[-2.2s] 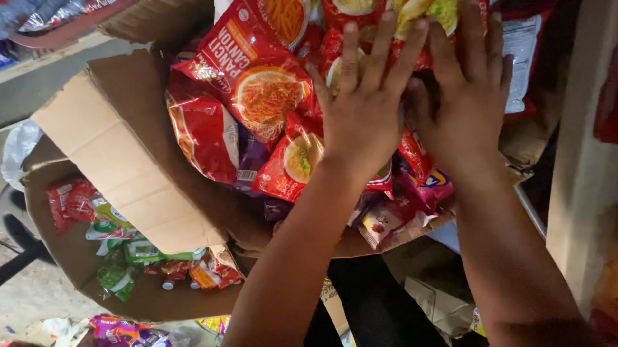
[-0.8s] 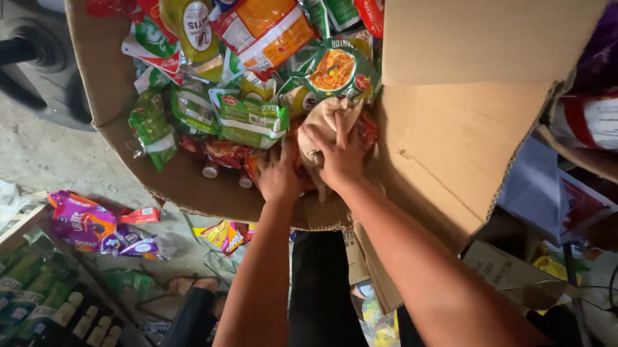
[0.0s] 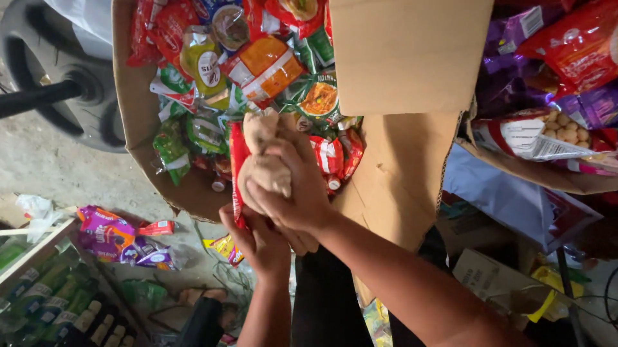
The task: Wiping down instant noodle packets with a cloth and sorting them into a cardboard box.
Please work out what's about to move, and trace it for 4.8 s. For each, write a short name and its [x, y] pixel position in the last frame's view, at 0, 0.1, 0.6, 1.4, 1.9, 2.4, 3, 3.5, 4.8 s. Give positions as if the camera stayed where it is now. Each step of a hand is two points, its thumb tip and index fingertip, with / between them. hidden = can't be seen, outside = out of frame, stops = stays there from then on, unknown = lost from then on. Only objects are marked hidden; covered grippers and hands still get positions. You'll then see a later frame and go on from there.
beige wiping cloth: [268, 166] [286, 149] [272, 165] [277, 217] [266, 241] [326, 174] [288, 197] [291, 196] [307, 129]
red-orange pancit canton packet: [243, 173] [254, 183] [282, 212] [286, 182] [291, 194] [266, 228] [253, 205] [254, 200] outside
left hand: [252, 211]/[249, 209] [249, 213]/[251, 217] [278, 226]/[271, 206] [251, 215]/[248, 164] [230, 232]/[254, 174] [208, 234]/[237, 189] [234, 222]/[225, 187] [281, 224]/[254, 181] outside/[599, 37]
right hand: [253, 182]/[261, 152] [272, 149]/[279, 117] [260, 189]/[260, 160] [271, 226]/[277, 201] [260, 245]/[262, 219] [326, 173]/[328, 158] [271, 268]/[271, 190] [277, 219]/[291, 168] outside

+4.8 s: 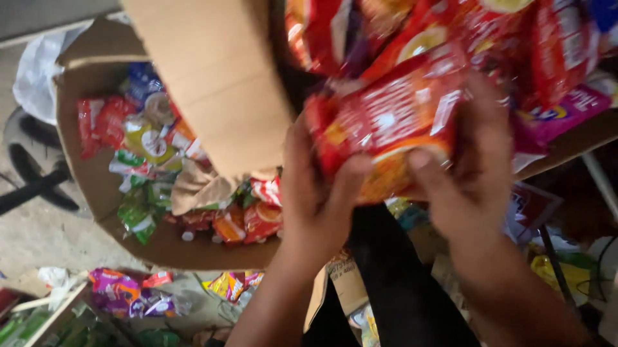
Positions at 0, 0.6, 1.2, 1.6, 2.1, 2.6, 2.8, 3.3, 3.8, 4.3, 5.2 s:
beige wiping cloth: [201, 188] [201, 188] [201, 188] [189, 187] [198, 178] [209, 196] [217, 241] [198, 219] [231, 212] [232, 210] [193, 244]
red-orange pancit canton packet: [391, 123] outside outside stops
red-orange pancit canton packet: [230, 226] [230, 226] [230, 226] [230, 226] [230, 226] [230, 226] [230, 226] [230, 226] [230, 226] [240, 219] [227, 249]
left hand: [360, 157]/[315, 103] outside [406, 44]/[411, 7] [180, 211]/[186, 209] [238, 213]/[213, 209] [192, 227]/[175, 216] [186, 247]/[205, 227] [214, 247]/[212, 237] [191, 225]/[188, 206] [212, 213]/[208, 219] [219, 264]/[206, 238]
right hand: [416, 156]/[464, 85] outside [492, 51]/outside [213, 234]/[192, 213] [238, 204]/[215, 180] [221, 232]/[234, 221] [206, 245]/[222, 236] [203, 204]/[197, 172] [218, 200]/[232, 187] [218, 216]/[217, 194] [172, 250]/[176, 242]

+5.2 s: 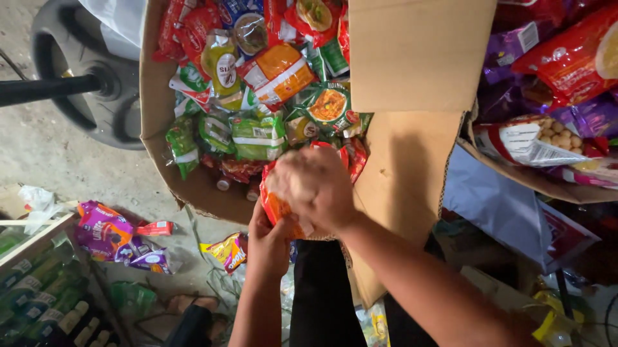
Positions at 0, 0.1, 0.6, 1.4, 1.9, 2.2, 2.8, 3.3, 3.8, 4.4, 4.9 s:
beige wiping cloth: [297, 179] [309, 147] [316, 132] [330, 157] [286, 216] [300, 181] [367, 176] outside outside outside [417, 213]
red-orange pancit canton packet: [286, 202] [300, 200] [306, 209] [289, 201] [283, 246] [284, 233] [286, 208] outside outside outside hidden
left hand: [292, 215]/[279, 182] [296, 216]/[284, 183] [294, 234]/[281, 188] [255, 210]/[239, 172] [246, 220]/[269, 177] [249, 223]/[263, 152] [232, 219]/[232, 150] outside outside outside [288, 167]/[287, 161]
right hand: [276, 178]/[280, 170] [300, 140]/[299, 131] [309, 125]/[307, 111] [338, 141]/[328, 132] [270, 237]/[264, 225] [268, 192]/[270, 180] [355, 165]/[347, 154] outside outside outside [389, 223]/[385, 191]

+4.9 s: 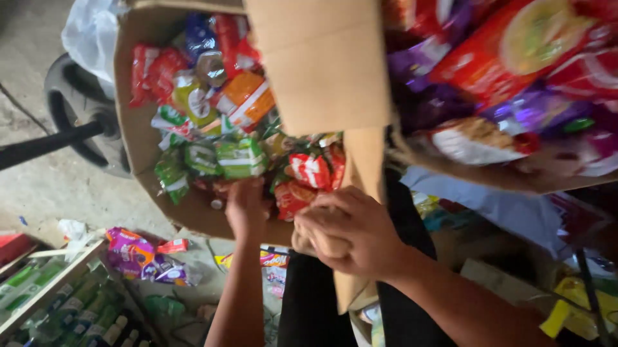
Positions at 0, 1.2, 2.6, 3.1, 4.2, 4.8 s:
beige wiping cloth: [321, 234] [279, 181] [212, 259] [244, 287] [330, 299] [432, 247]
red-orange pancit canton packet: [294, 199] [260, 221] [216, 215] [236, 254] [286, 234] [320, 241]
left hand: [253, 184]/[254, 177] [256, 246]/[234, 214] [195, 256]/[177, 229] [240, 281]/[218, 252] [263, 282]/[289, 243] [316, 335]/[325, 238]
right hand: [313, 241]/[302, 212] [259, 186]/[262, 179] [217, 240]/[221, 224] [228, 293]/[229, 276] [322, 296]/[323, 286] [419, 243]/[428, 220]

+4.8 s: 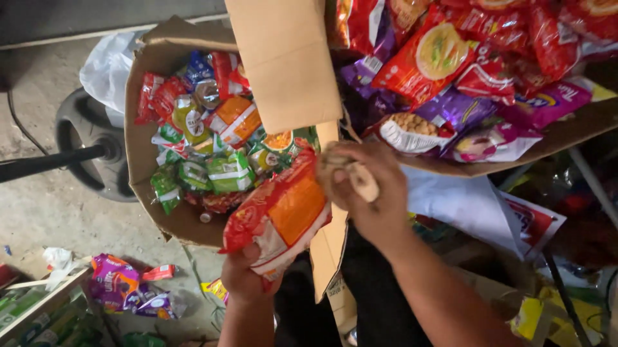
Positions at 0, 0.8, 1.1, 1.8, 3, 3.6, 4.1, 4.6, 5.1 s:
beige wiping cloth: [346, 175] [486, 152] [368, 217] [300, 175] [337, 190] [307, 237] [236, 194] [220, 188] [224, 202]
red-orange pancit canton packet: [280, 214] [457, 63] stops
green pancit canton packet: [278, 141] [278, 141] [278, 141] [278, 141] [278, 141] [285, 150] [232, 215] [229, 229] [204, 201]
cardboard box with flap, holding mixed packets and sauce pouches: [232, 140] [232, 140] [229, 141] [226, 149] [221, 133] [225, 139] stops
left hand: [255, 247]/[273, 188] [383, 154]/[362, 122] [336, 209]/[315, 180] [260, 185]/[259, 179] [271, 222]/[268, 203] [288, 158]/[272, 137] [250, 223]/[239, 195] [231, 235]/[212, 209] [167, 217]/[191, 203]
right hand: [337, 175]/[338, 151] [468, 150]/[491, 123] [360, 226]/[345, 182] [304, 173]/[269, 151] [340, 200]/[319, 166] [297, 256]/[281, 206] [229, 191]/[229, 179] [221, 186]/[225, 181] [215, 203]/[224, 195]

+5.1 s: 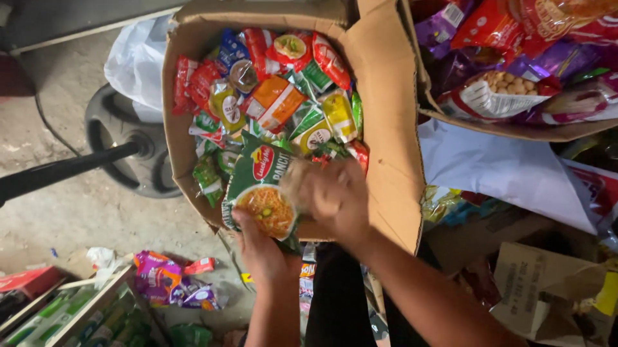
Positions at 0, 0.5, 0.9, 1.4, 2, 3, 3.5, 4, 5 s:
beige wiping cloth: [311, 188] [308, 175] [315, 197] [334, 160] [334, 173] [547, 79] [323, 206] [345, 202] [265, 134]
green pancit canton packet: [263, 191] [282, 220] [291, 221] [302, 221] [302, 232] [470, 2] [460, 39] stops
red chicken noodle packet: [324, 167] [324, 167] [324, 167] [324, 167] [324, 167] [324, 167] [312, 170] [310, 181] [227, 150]
left hand: [234, 212]/[254, 195] [264, 223]/[259, 201] [266, 204]/[233, 186] [284, 244]/[298, 200] [287, 266]/[300, 212] [546, 43]/outside [308, 174]/[298, 170] [319, 187]/[295, 171] [245, 171]/[220, 143]
right hand: [301, 190]/[309, 180] [299, 178]/[307, 162] [322, 174]/[299, 170] [332, 158]/[334, 143] [328, 175]/[318, 172] [522, 86]/[528, 36] [332, 220]/[325, 211] [346, 210]/[334, 196] [249, 152]/[248, 133]

